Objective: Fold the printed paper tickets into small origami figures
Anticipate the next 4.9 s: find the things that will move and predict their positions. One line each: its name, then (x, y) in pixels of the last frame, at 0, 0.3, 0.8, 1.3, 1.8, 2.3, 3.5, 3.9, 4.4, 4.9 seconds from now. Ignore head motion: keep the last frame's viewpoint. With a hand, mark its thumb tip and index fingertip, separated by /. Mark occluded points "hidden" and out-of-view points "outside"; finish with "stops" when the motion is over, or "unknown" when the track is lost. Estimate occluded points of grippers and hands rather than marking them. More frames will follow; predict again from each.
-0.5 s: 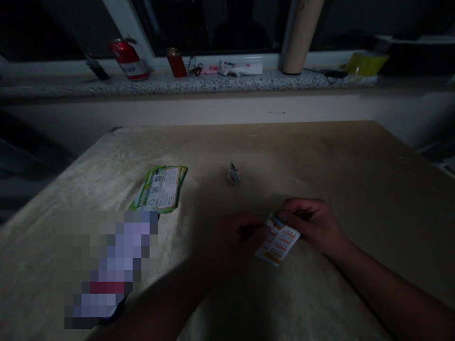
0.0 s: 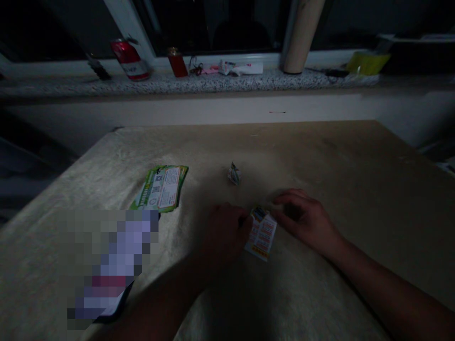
left hand: (251, 217)/(249, 226) (252, 222)/(250, 226) (251, 223)/(252, 224) (250, 218)/(248, 226) (249, 218)/(247, 225) (249, 220)/(246, 217) (245, 219)/(254, 213) stops
right hand: (273, 212)/(273, 206) (263, 228)/(262, 210) (274, 229)/(269, 208) (261, 222)/(260, 208) (260, 222)/(260, 207) (261, 224)/(261, 207) (282, 215)/(278, 196) (273, 226)/(272, 217) (266, 254)/(262, 230) (277, 225)/(281, 211)

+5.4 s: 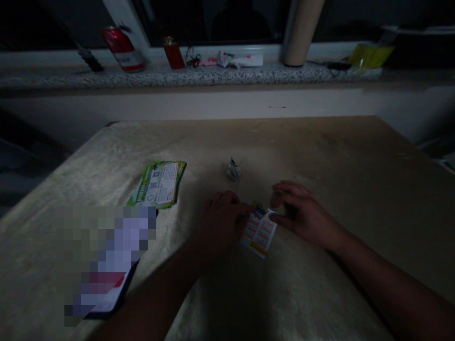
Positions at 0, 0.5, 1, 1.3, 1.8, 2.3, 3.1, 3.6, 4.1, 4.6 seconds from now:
white and yellow printed paper ticket: (259, 230) (264, 229) (266, 225) (261, 214) (271, 212) (269, 212) (274, 207) (271, 234) (275, 240) (268, 222)
left hand: (246, 217)/(254, 210) (268, 259)/(269, 218) (265, 247)/(266, 236) (265, 231)/(262, 228) (264, 215)/(266, 214) (256, 209)/(260, 210) (270, 229)/(272, 237) (269, 228)/(265, 222) (259, 215)/(256, 216) (260, 217)/(257, 216)
right hand: (273, 215)/(274, 208) (273, 220)/(273, 210) (271, 238)/(267, 220) (271, 227)/(266, 226) (279, 205)/(278, 206) (282, 219)/(275, 210) (294, 205)/(288, 216) (280, 229)/(286, 243) (304, 224)/(280, 223) (275, 219)/(272, 220)

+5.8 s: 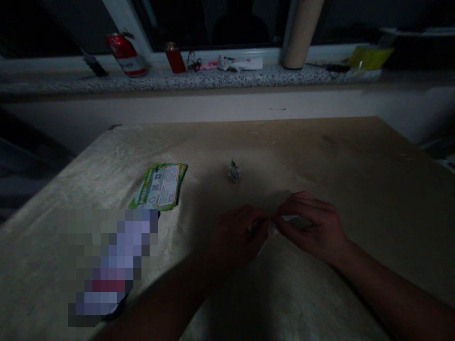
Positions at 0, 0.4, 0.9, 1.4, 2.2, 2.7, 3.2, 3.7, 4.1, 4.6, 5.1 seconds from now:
white and yellow printed paper ticket: (272, 228) (268, 226) (271, 210) (271, 206) (280, 206) (279, 211) (279, 211) (283, 232) (276, 225) (276, 228) (274, 229)
left hand: (266, 222)/(267, 224) (255, 215)/(258, 216) (245, 207)/(247, 198) (245, 211)/(250, 207) (262, 221)/(263, 224) (261, 219)/(262, 230) (260, 220)/(262, 231) (273, 239)/(277, 225) (266, 223)/(265, 226) (265, 222)/(264, 224) (264, 222)/(265, 222)
right hand: (276, 218)/(278, 220) (297, 193)/(298, 198) (285, 204)/(285, 207) (294, 210)/(288, 191) (294, 212)/(291, 226) (290, 212)/(296, 235) (289, 214)/(295, 231) (284, 218)/(279, 229) (287, 221)/(279, 211) (281, 220)/(280, 219) (281, 223)/(278, 220)

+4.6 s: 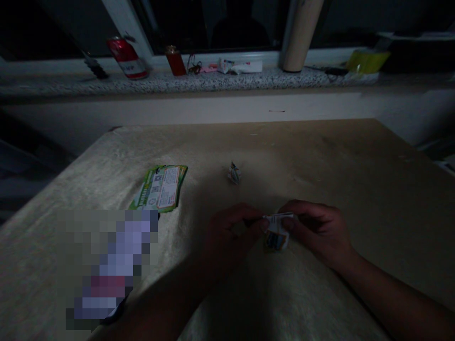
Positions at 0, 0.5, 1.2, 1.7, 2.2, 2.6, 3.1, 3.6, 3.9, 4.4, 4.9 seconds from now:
left hand: (265, 223)/(264, 226) (264, 224)/(265, 223) (264, 225)/(263, 226) (265, 228)/(265, 228) (265, 230)/(266, 229) (265, 229)/(265, 231) (275, 234)/(271, 238) (275, 232)/(272, 234) stops
right hand: (281, 222)/(279, 221) (281, 225)/(278, 222) (281, 226)/(277, 226) (283, 228)/(279, 228) (281, 226)/(275, 226) (279, 228)/(274, 228) (287, 214)/(285, 218) (287, 208)/(286, 212) stops

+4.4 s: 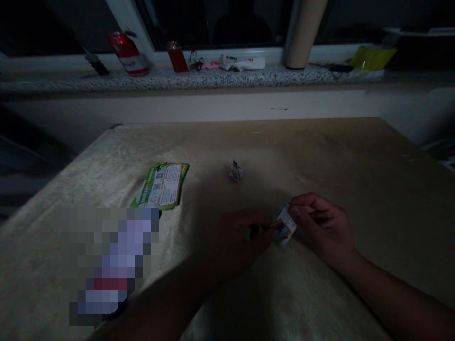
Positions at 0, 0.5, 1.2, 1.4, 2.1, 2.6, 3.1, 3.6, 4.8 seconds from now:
white and yellow printed paper ticket: (285, 225) (285, 226) (281, 230) (278, 234) (279, 231) (279, 228) (281, 229) (279, 226) (273, 231)
left hand: (277, 232)/(275, 232) (277, 232)/(276, 233) (275, 227)/(271, 232) (274, 223)/(273, 228) (274, 231)/(273, 235) (271, 230)/(278, 229) (272, 231)/(280, 230) (269, 228)/(279, 228) (265, 220)/(270, 224)
right hand: (289, 210)/(290, 213) (289, 210)/(289, 212) (285, 217)/(284, 220) (282, 221)/(280, 224) (279, 231)/(279, 232) (282, 232)/(284, 231) (287, 232)/(287, 232) (285, 231)/(288, 231) (282, 228)/(286, 243)

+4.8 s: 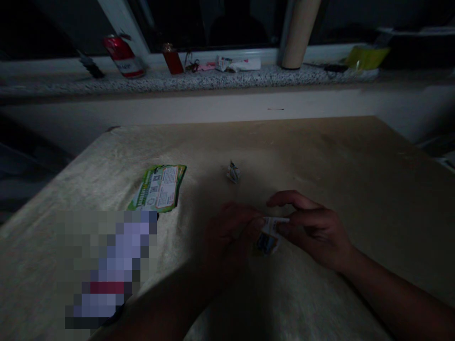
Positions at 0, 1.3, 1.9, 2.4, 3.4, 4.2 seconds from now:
white and yellow printed paper ticket: (269, 232) (265, 223) (261, 217) (260, 215) (262, 213) (267, 210)
left hand: (261, 221)/(267, 224) (253, 209)/(258, 213) (252, 202)/(254, 209) (250, 201)/(250, 207) (249, 201)/(252, 205) (246, 205)/(256, 201)
right hand: (278, 228)/(283, 243) (271, 225)/(275, 236) (270, 225)/(271, 236) (270, 227)/(269, 238) (273, 222)/(270, 223) (278, 215)/(275, 215)

